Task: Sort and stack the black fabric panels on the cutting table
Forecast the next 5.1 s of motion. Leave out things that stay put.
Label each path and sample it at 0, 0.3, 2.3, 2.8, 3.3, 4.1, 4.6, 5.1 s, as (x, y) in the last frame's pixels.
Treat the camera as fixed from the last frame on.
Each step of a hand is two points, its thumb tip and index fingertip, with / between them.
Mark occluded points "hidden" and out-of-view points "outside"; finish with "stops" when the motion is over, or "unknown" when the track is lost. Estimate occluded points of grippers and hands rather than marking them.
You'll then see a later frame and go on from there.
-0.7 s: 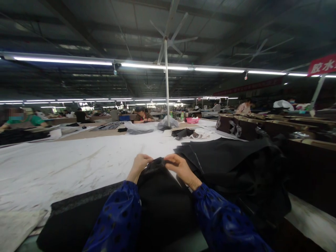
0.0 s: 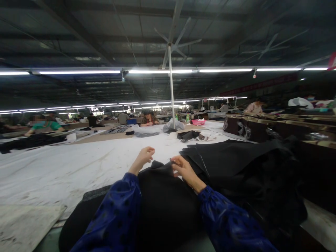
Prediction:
black fabric panel: (158, 204) (157, 208) hidden hidden hidden (143, 228) (148, 233) (152, 227)
left hand: (154, 152)/(155, 151) (158, 172)/(155, 171) unknown

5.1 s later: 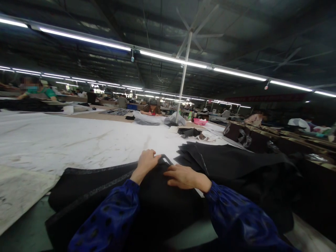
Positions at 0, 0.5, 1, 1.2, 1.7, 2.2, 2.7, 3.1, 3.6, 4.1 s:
black fabric panel: (147, 211) (148, 209) (150, 208) (150, 209) (150, 208) (147, 210) (149, 212) (148, 210) (134, 214) (127, 219)
left hand: (158, 157)/(157, 158) (161, 166)/(162, 162) (158, 161)/(160, 160) (158, 161)/(160, 159) (158, 161)/(160, 160) (153, 164)/(157, 164) (153, 164)/(157, 167) (151, 165)/(155, 166) (133, 173)/(136, 176) (119, 179)/(126, 179)
right hand: (169, 184)/(163, 176) (169, 173)/(164, 170) (169, 157)/(164, 157) (168, 158)/(162, 158) (165, 158)/(162, 159) (163, 160)/(163, 160) (164, 161)/(163, 162) (163, 162)/(157, 164) (164, 165)/(153, 165) (154, 169)/(144, 170)

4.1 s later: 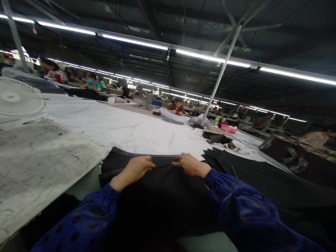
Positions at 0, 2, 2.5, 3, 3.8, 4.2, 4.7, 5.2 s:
black fabric panel: (155, 204) (147, 199) (215, 200) (193, 198) (183, 209) (182, 212) (178, 213) (179, 213)
right hand: (182, 166)/(172, 165) (187, 169)/(187, 170) (258, 118)/(260, 133) (207, 149)/(201, 147) (185, 170)/(177, 167) (187, 173)/(170, 169) (178, 176)/(167, 174) (180, 177)/(161, 173)

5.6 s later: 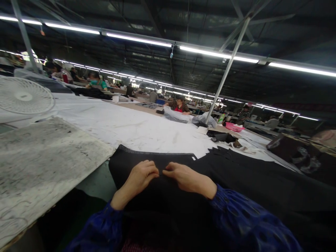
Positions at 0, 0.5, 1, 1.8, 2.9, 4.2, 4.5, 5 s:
black fabric panel: (184, 211) (182, 216) (176, 217) (209, 198) (286, 171) (290, 171) stops
black fabric panel: (126, 162) (126, 162) (126, 162) (126, 162) (177, 186) (191, 189) stops
left hand: (158, 172)/(157, 176) (155, 173)/(155, 178) (149, 174)/(151, 177) (151, 168)/(150, 170) (161, 155)/(161, 157) (194, 155)/(196, 156) stops
right hand: (177, 177)/(161, 175) (175, 178)/(155, 174) (175, 180)/(154, 175) (213, 159)/(215, 151) (249, 163)/(239, 153) (209, 158)/(202, 158) (206, 155)/(202, 153) (203, 155)/(200, 155)

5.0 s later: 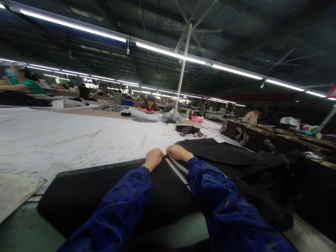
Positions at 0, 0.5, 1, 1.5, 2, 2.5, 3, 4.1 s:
black fabric panel: (153, 196) (152, 197) (154, 195) (142, 194) (142, 196) (137, 198) (130, 202) (126, 202)
left hand: (161, 155)/(164, 156) (161, 157)/(165, 159) (159, 158)/(164, 158) (141, 161)/(146, 162) (135, 163)/(141, 166) (122, 165)/(129, 168) (106, 167)/(114, 171) (70, 176)/(81, 178)
right hand: (169, 153)/(167, 154) (169, 155)/(168, 157) (171, 155)/(165, 156) (172, 158)/(165, 159) (164, 161)/(156, 162) (154, 162)/(145, 162) (142, 165)/(131, 165) unknown

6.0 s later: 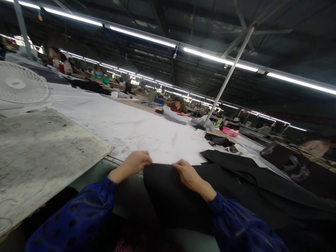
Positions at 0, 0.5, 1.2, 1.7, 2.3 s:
black fabric panel: (189, 203) (185, 204) (180, 204) stops
left hand: (150, 161)/(152, 165) (149, 163)/(148, 167) (142, 158)/(144, 156) (139, 158)/(142, 159) (141, 161)/(143, 165)
right hand: (180, 171)/(171, 167) (175, 170)/(161, 165) (166, 170)/(156, 167) (166, 171)/(155, 166) (166, 171)/(153, 164)

